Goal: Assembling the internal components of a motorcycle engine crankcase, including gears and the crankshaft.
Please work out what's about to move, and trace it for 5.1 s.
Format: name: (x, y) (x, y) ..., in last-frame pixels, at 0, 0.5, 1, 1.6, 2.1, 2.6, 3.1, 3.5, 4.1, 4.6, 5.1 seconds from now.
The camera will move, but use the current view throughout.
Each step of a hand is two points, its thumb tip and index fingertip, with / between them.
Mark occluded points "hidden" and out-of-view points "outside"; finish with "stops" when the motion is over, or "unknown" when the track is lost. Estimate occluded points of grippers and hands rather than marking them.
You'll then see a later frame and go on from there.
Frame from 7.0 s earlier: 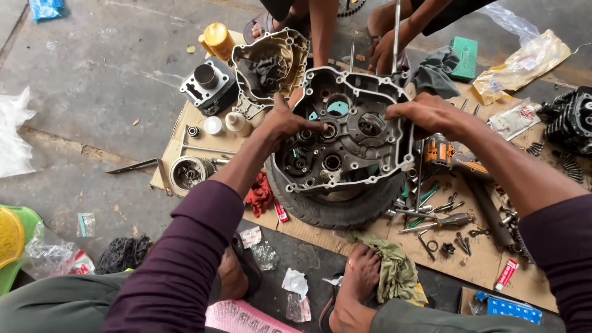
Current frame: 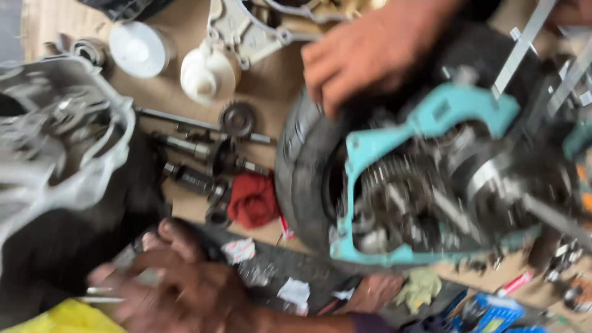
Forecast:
crankcase half with long stud: hidden hidden hidden (45, 159) outside outside hidden hidden outside outside outside
right hand: (168, 316)/(144, 291) outside outside/(423, 323) (442, 325)/(434, 272) outside outside unknown

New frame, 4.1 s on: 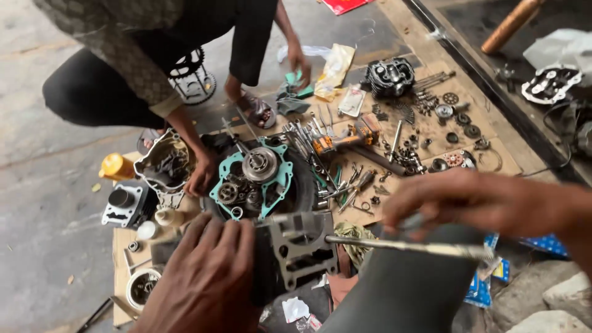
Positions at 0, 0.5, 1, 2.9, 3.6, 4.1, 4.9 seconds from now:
crankcase half with long stud: (264, 257) (331, 133) (361, 82) (336, 111) stops
left hand: (246, 277)/(234, 234) (317, 147)/(320, 100) (341, 93)/(354, 56) (192, 237)/(179, 237) (168, 283)/(169, 286) (217, 234)/(212, 235) (214, 232)/(215, 229)
right hand: (418, 214)/(387, 222) (447, 158)/(423, 133) (451, 78)/(461, 78) (330, 169)/(337, 160) (242, 217)/(228, 214) (247, 205)/(234, 201) (237, 210)/(229, 207)

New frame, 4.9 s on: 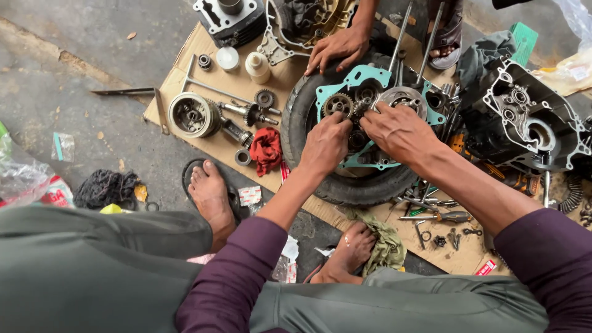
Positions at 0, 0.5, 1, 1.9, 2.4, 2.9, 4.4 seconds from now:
short steel shift fork rod: hidden hidden hidden (379, 142) (387, 147) (377, 161) hidden
left hand: (346, 130)/(348, 128) (335, 129)/(333, 128) (321, 129)/(320, 124) (315, 126)/(313, 122) (315, 127)/(313, 122) (323, 124)/(322, 121) (322, 124)/(319, 118)
right hand: (376, 130)/(369, 119) (378, 137)/(370, 129) (378, 151)/(381, 146) (385, 151)/(396, 146) (397, 153)/(402, 148) (391, 166)/(394, 158) (414, 209)/(400, 199)

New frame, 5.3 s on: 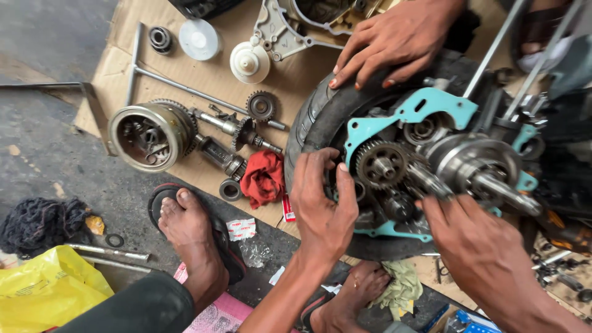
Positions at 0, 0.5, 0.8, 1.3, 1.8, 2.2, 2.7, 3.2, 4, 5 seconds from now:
left hand: (340, 167)/(336, 153) (360, 176)/(363, 171) (382, 187)/(394, 165) (394, 188)/(392, 155) (394, 178)/(398, 157) (393, 174)/(405, 171) (383, 186)/(389, 168) (326, 177)/(322, 170) (374, 176)/(346, 146) (316, 151)/(303, 142)
right hand: (443, 223)/(438, 203) (394, 197)/(422, 197) (400, 174)/(418, 183) (398, 175)/(418, 182) (400, 197)/(419, 202) (387, 199)/(412, 202) (383, 189)/(405, 188) (410, 227)/(408, 206) (453, 269)/(444, 246) (414, 216)/(420, 194)

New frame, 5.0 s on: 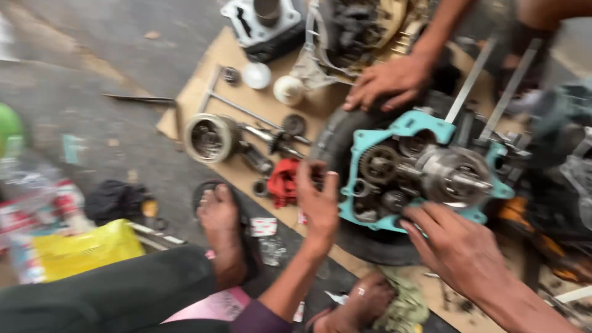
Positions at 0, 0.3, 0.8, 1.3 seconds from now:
left hand: (332, 173)/(323, 166) (342, 197)/(339, 195) (368, 231)/(366, 230) (373, 233)/(374, 218)
right hand: (405, 230)/(410, 213) (383, 219)/(384, 202) (375, 218)/(377, 206) (376, 218)/(378, 204)

